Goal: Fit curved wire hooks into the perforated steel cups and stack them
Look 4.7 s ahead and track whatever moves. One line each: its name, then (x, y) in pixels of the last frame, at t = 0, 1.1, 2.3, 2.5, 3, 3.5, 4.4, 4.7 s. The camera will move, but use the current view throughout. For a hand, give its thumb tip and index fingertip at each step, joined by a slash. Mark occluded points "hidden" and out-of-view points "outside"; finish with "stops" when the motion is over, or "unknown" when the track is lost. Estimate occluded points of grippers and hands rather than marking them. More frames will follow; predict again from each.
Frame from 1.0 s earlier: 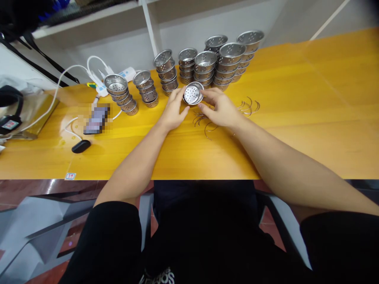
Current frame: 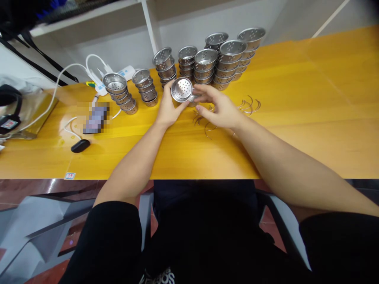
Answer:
perforated steel cup: (182, 90) (184, 92) (183, 94) (183, 96) (184, 93) (184, 94) (184, 99) (185, 97)
curved wire hook: hidden (198, 115) (194, 108) (194, 109) (196, 105) (202, 93) (203, 89) (203, 89)
left hand: (190, 100)/(177, 81) (189, 101)/(178, 81) (187, 107)/(179, 87) (188, 106)/(178, 87) (188, 106)/(179, 86) (190, 107)/(180, 86) (196, 110)/(184, 89) (194, 107)/(183, 85)
right hand: (190, 110)/(186, 86) (196, 112)/(199, 113) (195, 112)/(197, 112) (196, 112)/(198, 112) (196, 110)/(197, 109) (195, 99)/(198, 97) (198, 96)/(199, 94) (199, 94)/(198, 91)

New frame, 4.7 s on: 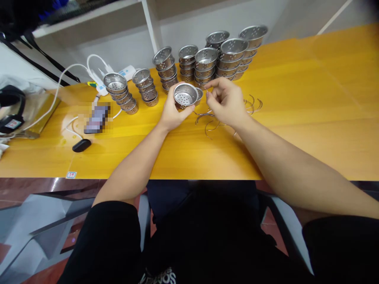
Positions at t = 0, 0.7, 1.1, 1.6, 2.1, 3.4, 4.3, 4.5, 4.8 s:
perforated steel cup: (185, 96) (187, 101) (185, 99) (183, 98) (186, 100) (191, 103) (194, 105) stops
curved wire hook: (203, 88) (204, 87) (203, 87) (204, 86) (201, 90) (198, 95) (199, 97) (198, 99) (197, 100)
left hand: (195, 106)/(183, 84) (198, 111)/(187, 90) (195, 111)/(183, 86) (194, 112)/(180, 85) (196, 111)/(185, 91) (200, 119)/(191, 93) (203, 122)/(195, 92) (206, 122)/(195, 97) (204, 122)/(197, 100)
right hand: (198, 94)/(199, 90) (200, 92)/(198, 91) (197, 95)/(199, 91) (198, 93)/(201, 91) (194, 99)/(198, 93) (194, 100)/(198, 99) (194, 102)/(197, 99) (194, 103)/(197, 102) (193, 101)/(198, 104)

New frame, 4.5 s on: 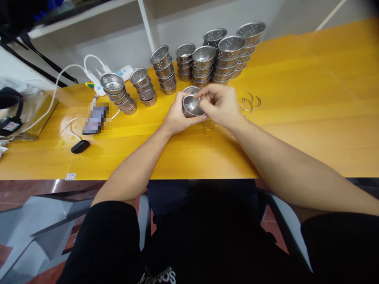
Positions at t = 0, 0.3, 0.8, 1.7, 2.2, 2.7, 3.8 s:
perforated steel cup: (193, 106) (193, 107) (188, 106) (185, 103) (186, 103) (183, 99) (135, 65)
curved wire hook: (196, 98) (195, 99) (192, 102) (190, 98) (186, 103) hidden hidden
left hand: (204, 121)/(193, 96) (202, 121)/(195, 99) (200, 120)/(191, 100) (198, 113)/(186, 96) (199, 114)/(187, 94) (198, 108)/(183, 88) outside/(128, 8)
right hand: (192, 102)/(195, 101) (191, 101)/(196, 104) (192, 110)/(198, 108) (189, 108)/(192, 100) (193, 115)/(181, 111) (195, 101)/(192, 89) (196, 98)/(195, 98)

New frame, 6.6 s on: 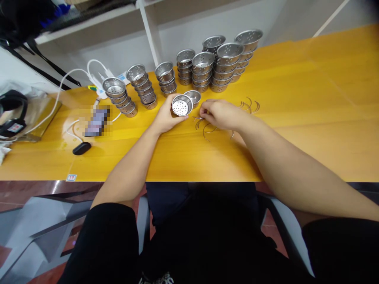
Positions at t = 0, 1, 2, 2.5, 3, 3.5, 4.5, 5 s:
perforated steel cup: (193, 99) (193, 99) (193, 99) (193, 99) (193, 99) (185, 105) (183, 99) (185, 104)
perforated steel cup: (182, 106) hidden (164, 61) (162, 62) stops
curved wire hook: (198, 118) (197, 117) (197, 116) (197, 116) (196, 113) (198, 105) (200, 94) (199, 95)
right hand: (201, 115)/(201, 117) (200, 116)/(195, 118) (198, 115)/(195, 118) (199, 115)/(196, 118) (199, 115)/(199, 116) (199, 108)/(196, 107) (194, 98)/(197, 96) (194, 99)/(196, 97)

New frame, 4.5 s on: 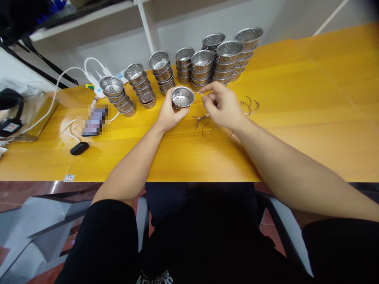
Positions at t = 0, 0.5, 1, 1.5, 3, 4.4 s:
perforated steel cup: (182, 98) (184, 103) (190, 106) (193, 107) (189, 108) (189, 102)
curved wire hook: (199, 93) (198, 94) (199, 99) (199, 100) (194, 106) (188, 102)
left hand: (193, 109)/(184, 87) (198, 114)/(188, 94) (201, 121)/(190, 97) (204, 121)/(191, 99) (199, 124)/(191, 104) (197, 113)/(188, 93)
right hand: (194, 98)/(196, 96) (193, 98)/(195, 96) (192, 101)/(197, 102) (192, 104)/(199, 103) (191, 117)/(200, 111) (189, 117)/(185, 109)

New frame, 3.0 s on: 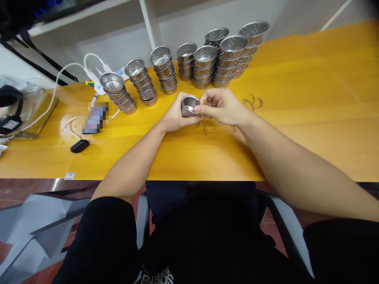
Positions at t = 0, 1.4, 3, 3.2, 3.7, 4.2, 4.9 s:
perforated steel cup: (191, 106) (189, 99) (173, 95) (173, 94) (172, 95) (170, 96) (173, 89)
stack of perforated steel cups: (204, 65) (204, 65) (204, 65) (203, 63) (215, 60) (237, 53) (252, 52)
stack of perforated steel cups: (228, 60) (228, 60) (228, 60) (228, 60) (238, 63) (257, 61) (271, 58)
stack of perforated steel cups: (250, 45) (250, 45) (250, 45) (250, 45) (247, 38) (258, 33) (270, 27)
left hand: (201, 122)/(193, 101) (198, 111)/(190, 90) (177, 105)/(170, 94) (176, 105)/(170, 94) (176, 106)/(170, 94) (174, 107)/(169, 95) (176, 105)/(178, 104)
right hand: (193, 114)/(202, 108) (190, 115)/(186, 107) (185, 96)/(178, 78) (183, 92)/(176, 76) (190, 88)/(191, 71) (213, 82)/(214, 65) (206, 77)/(202, 62)

